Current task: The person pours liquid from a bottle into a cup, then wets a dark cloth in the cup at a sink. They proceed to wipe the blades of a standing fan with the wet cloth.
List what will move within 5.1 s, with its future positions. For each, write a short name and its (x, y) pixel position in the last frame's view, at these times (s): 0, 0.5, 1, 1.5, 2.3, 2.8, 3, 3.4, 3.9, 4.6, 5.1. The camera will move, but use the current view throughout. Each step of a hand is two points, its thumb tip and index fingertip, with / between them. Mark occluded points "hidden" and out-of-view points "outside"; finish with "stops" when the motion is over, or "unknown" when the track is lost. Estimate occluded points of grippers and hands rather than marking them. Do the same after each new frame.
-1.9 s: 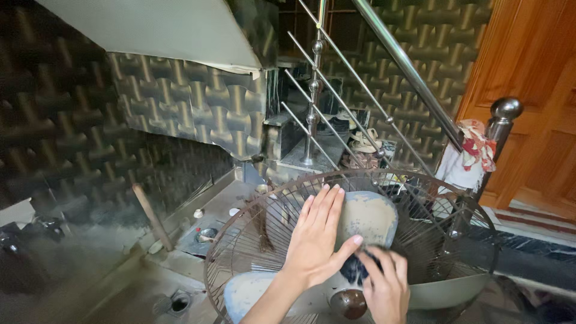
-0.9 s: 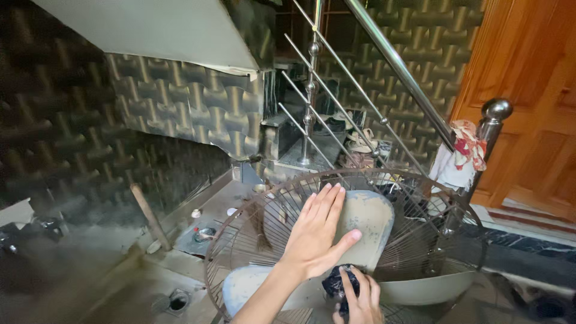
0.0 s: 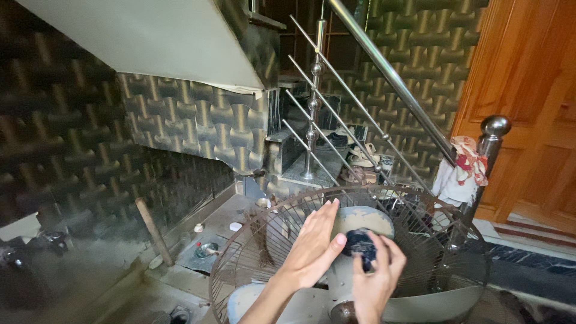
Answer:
dark cloth: (360, 246) (379, 225) (355, 225) (357, 269) (362, 277) (353, 251) (348, 248) (341, 291) (339, 301) (339, 301) (334, 291)
three-blade fan rotor: (345, 310) (345, 308) (345, 306) (345, 307) (346, 313) (346, 312) (340, 316) (338, 315) (338, 301) (336, 300) (333, 298)
left hand: (346, 236)/(332, 200) (347, 243)/(335, 202) (349, 244)/(331, 201) (354, 247)/(336, 201) (357, 252)/(337, 203) (355, 248)/(337, 203) (354, 249)/(336, 203) (354, 249)/(337, 205) (323, 284)/(329, 244) (314, 303)/(314, 259) (312, 299)/(329, 262)
right hand: (356, 257)/(371, 237) (374, 236)/(379, 213) (353, 237)/(356, 214) (352, 284)/(354, 262) (371, 290)/(368, 267) (351, 258)/(356, 239) (341, 264)/(342, 245) (339, 303)/(338, 282) (345, 311)/(347, 287) (346, 311)/(345, 287) (336, 304)/(332, 285)

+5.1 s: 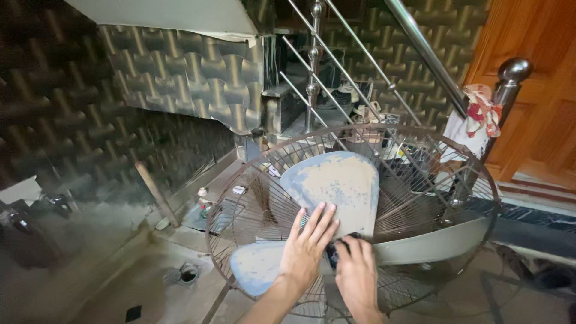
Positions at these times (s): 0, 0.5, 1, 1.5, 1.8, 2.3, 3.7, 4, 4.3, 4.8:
dark cloth: (339, 248) (344, 244) (346, 263) (358, 256) (358, 256) (353, 256) (378, 247) (381, 229) (391, 186) (371, 229)
three-blade fan rotor: (337, 255) (337, 252) (344, 247) (345, 251) (347, 251) (346, 255) (349, 268) (347, 266) (351, 266) (353, 267)
left hand: (316, 256)/(334, 219) (311, 254)/(329, 217) (300, 258)/(318, 218) (309, 251)/(333, 216) (302, 262)/(323, 224) (308, 271)/(320, 228) (373, 221)/(374, 174) (373, 193)/(365, 150) (375, 195)/(354, 150) (371, 205)/(342, 159)
right hand: (341, 261)/(337, 242) (340, 267)/(334, 246) (351, 273)/(347, 252) (357, 265)/(377, 235) (357, 265)/(378, 232) (354, 264)/(375, 225) (376, 252)/(379, 230) (387, 236)/(389, 214) (393, 201)/(394, 178) (375, 243)/(366, 225)

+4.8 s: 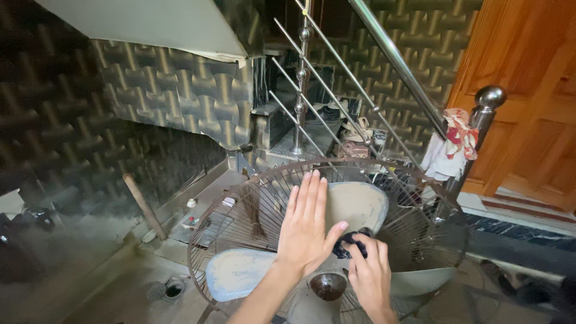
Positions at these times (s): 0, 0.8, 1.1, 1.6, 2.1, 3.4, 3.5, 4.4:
dark cloth: (350, 245) (355, 253) (361, 211) (329, 224) (351, 203) (373, 197) (360, 210) (349, 224)
three-blade fan rotor: (328, 283) (330, 279) (332, 276) (326, 275) (326, 278) (336, 273) stops
left hand: (346, 223)/(320, 179) (345, 225)/(312, 179) (340, 225)/(310, 178) (335, 225)/(306, 179) (350, 223)/(325, 179) stops
right hand: (354, 259)/(345, 241) (356, 262)/(354, 244) (361, 217)/(368, 201) (322, 240)/(320, 224) (351, 214)/(355, 197) (370, 202)/(380, 190) (361, 217)/(368, 202) (342, 238)/(342, 221)

